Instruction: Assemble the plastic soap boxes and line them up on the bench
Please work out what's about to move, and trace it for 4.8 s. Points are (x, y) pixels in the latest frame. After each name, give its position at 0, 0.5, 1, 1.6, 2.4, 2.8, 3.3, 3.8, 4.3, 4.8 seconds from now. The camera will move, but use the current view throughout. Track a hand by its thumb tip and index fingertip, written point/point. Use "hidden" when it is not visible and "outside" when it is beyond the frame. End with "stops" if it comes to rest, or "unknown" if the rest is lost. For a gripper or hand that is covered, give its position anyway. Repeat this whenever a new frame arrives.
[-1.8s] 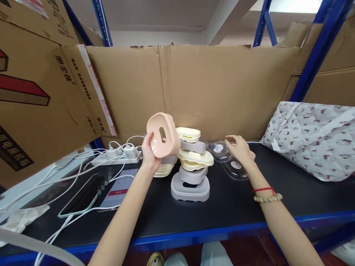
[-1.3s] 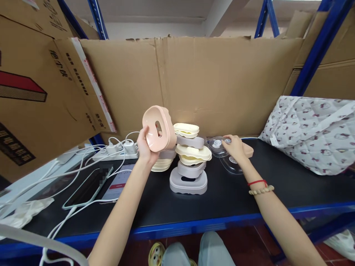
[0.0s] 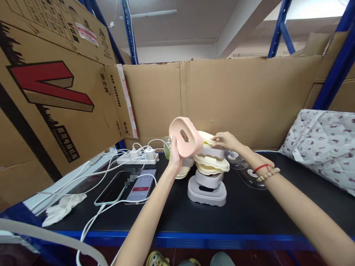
pink slotted soap box base: (185, 137) (189, 140) (196, 144) (198, 144) (198, 146) (196, 149) (197, 150) (194, 150) (198, 146) (204, 150)
cream soap box tray: (207, 137) (211, 137) (215, 143) (202, 144) (198, 145) (200, 149) (204, 149) (196, 149) (198, 145) (202, 150)
clear lid with round sticker: (234, 156) (234, 156) (234, 156) (234, 156) (234, 156) (234, 156) (234, 156) (233, 154) (234, 131) (207, 147)
left hand: (174, 135)/(184, 133) (180, 137)/(187, 135) (191, 137)/(190, 138) (193, 139)/(193, 137) (194, 138)/(193, 141) (188, 137)/(189, 140) (189, 136)/(188, 136) (181, 133)/(190, 138) (187, 132)/(193, 136) (193, 135)/(200, 135)
right hand: (211, 145)/(209, 143) (201, 155)/(196, 160) (210, 148)/(211, 135) (208, 147)/(205, 138) (209, 150)/(205, 143) (209, 147)/(203, 145) (232, 151)/(237, 141) (227, 168)/(227, 152) (225, 139)/(234, 123) (202, 163)/(203, 139)

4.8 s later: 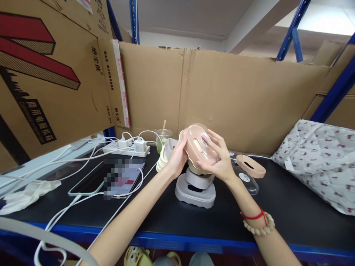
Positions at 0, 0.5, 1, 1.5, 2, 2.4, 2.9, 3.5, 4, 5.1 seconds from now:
pink slotted soap box base: (199, 147) (200, 148) (241, 131) (269, 163) (270, 164) (276, 167) stops
clear lid with round sticker: (203, 144) (205, 145) (246, 128) (271, 159) (271, 160) (276, 163) stops
gray slotted soap box base: (213, 150) (213, 150) (213, 150) (213, 150) (213, 150) (213, 150) (211, 153) (217, 155) (221, 154) (228, 143)
cream soap box tray: (205, 139) (205, 139) (205, 139) (205, 139) (205, 139) (205, 139) (205, 139) (205, 139) (207, 130) (205, 142)
left hand: (189, 129)/(196, 132) (197, 140)/(194, 129) (199, 145)/(192, 129) (195, 143)/(196, 137) (189, 139)/(191, 135) (195, 152)/(197, 146) (194, 158)/(196, 150) (196, 142)/(200, 140) (200, 137)/(202, 135) (212, 163)/(217, 164)
right hand: (194, 162)/(199, 136) (205, 149)/(203, 134) (245, 134)/(249, 131) (271, 157)/(280, 162) (265, 160)/(278, 156) (242, 150)/(242, 146) (214, 159)/(210, 151) (211, 163)/(212, 157) (212, 162)/(213, 157) (226, 147)/(228, 142)

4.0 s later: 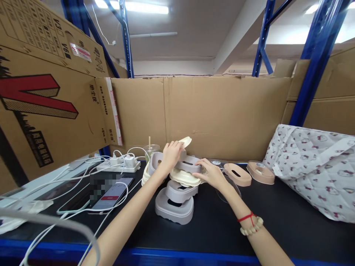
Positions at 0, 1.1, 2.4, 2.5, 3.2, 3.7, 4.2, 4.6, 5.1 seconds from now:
gray slotted soap box base: (189, 165) (193, 155) (184, 164) (184, 164) (185, 164) (186, 166) (188, 169) (185, 159) (182, 170)
cream soap box tray: (184, 143) (179, 155) (187, 164) (187, 164) (188, 163) (189, 166) (190, 169) (185, 158) (184, 170)
left hand: (181, 150)/(183, 148) (187, 174)/(194, 174) (181, 156)/(177, 155) (181, 156)/(176, 156) (180, 156)/(172, 160) (182, 158)/(175, 159) (183, 157)/(182, 155) (180, 155)/(180, 157) (177, 155)/(180, 158)
right hand: (192, 173)/(193, 168) (199, 158)/(205, 152) (192, 164)/(191, 157) (191, 166)/(192, 156) (200, 163)/(199, 152) (197, 162)/(198, 151) (200, 157)/(199, 153) (205, 154)/(200, 154) (213, 172)/(215, 162)

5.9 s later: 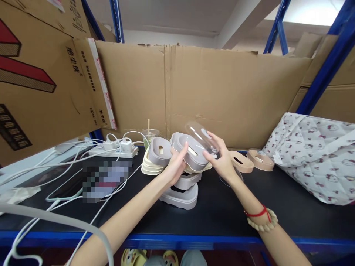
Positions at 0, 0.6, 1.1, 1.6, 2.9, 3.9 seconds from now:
gray slotted soap box base: (192, 152) (192, 148) (195, 149) (195, 148) hidden (266, 154)
cream soap box tray: (192, 151) (189, 144) (191, 142) (190, 142) hidden hidden
clear lid with round sticker: (202, 137) (193, 145) (195, 147) (195, 147) hidden (267, 150)
clear lid with round sticker: hidden hidden hidden hidden (217, 153) (226, 136)
left hand: (189, 140)/(186, 137) (194, 151)/(183, 133) (195, 147)/(186, 137) (194, 145)/(184, 135) (193, 146)/(190, 141) (191, 142)/(191, 140)
right hand: (201, 151)/(205, 133) (202, 147)/(196, 141) (199, 157)/(196, 139) (197, 160)/(196, 138) unknown

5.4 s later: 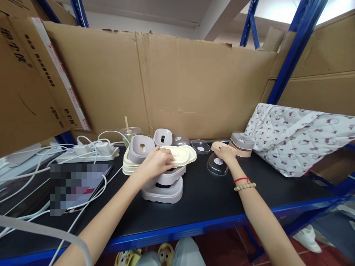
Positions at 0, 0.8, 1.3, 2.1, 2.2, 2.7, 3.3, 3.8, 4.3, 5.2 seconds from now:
pink slotted soap box base: (222, 149) (203, 132) (177, 156) (177, 154) (177, 152) (200, 137) (174, 140) (175, 139) (189, 125) (167, 137)
cream soap box tray: (177, 155) (182, 139) (171, 129) (163, 128) (161, 125) (168, 131) (172, 152) (172, 149) (175, 138) (167, 136)
left hand: (175, 164)/(173, 166) (173, 151)/(180, 154) (168, 143)/(172, 144) (165, 141)/(168, 141) (162, 140)/(166, 138) (167, 144)/(174, 141) (168, 151)/(174, 154) (174, 150)/(180, 152) (178, 147)/(163, 128) (165, 137)/(164, 130)
right hand: (213, 149)/(215, 151) (205, 140)/(200, 134) (177, 166)/(176, 150) (188, 156)/(177, 151) (192, 153)/(181, 147) (203, 140)/(203, 125) (179, 153)/(180, 140) (182, 147)/(186, 142) (192, 137)/(191, 139) (175, 155)/(180, 150)

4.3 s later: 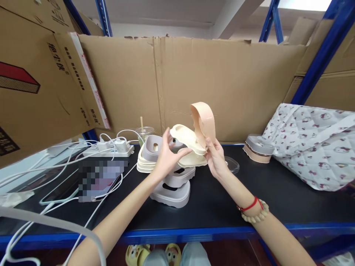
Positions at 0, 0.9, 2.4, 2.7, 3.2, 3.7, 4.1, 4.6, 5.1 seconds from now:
pink slotted soap box base: (204, 126) (181, 137) (191, 151) (191, 152) (194, 152) (182, 144) (182, 144) (194, 159) (199, 161)
clear lid with round sticker: hidden hidden hidden hidden hidden (211, 150) (215, 145) (212, 152) (201, 158)
cream soap box tray: (188, 139) (181, 137) (188, 143) (191, 151) (194, 152) (182, 144) (182, 143) (194, 158) (198, 161)
left hand: (191, 148)/(176, 128) (179, 137)/(177, 130) (192, 146)/(186, 138) (192, 147)/(187, 136) (193, 147)/(192, 142) (177, 139)/(179, 138) (177, 138)/(181, 138) (190, 142)/(196, 146) (200, 153)/(197, 144)
right hand: (205, 138)/(204, 140) (187, 156)/(193, 151) (199, 145)/(199, 130) (201, 145)/(200, 130) (201, 143)/(196, 137) (210, 153)/(206, 148) (217, 148)/(213, 144) (215, 131)/(208, 128) (204, 140)/(201, 134)

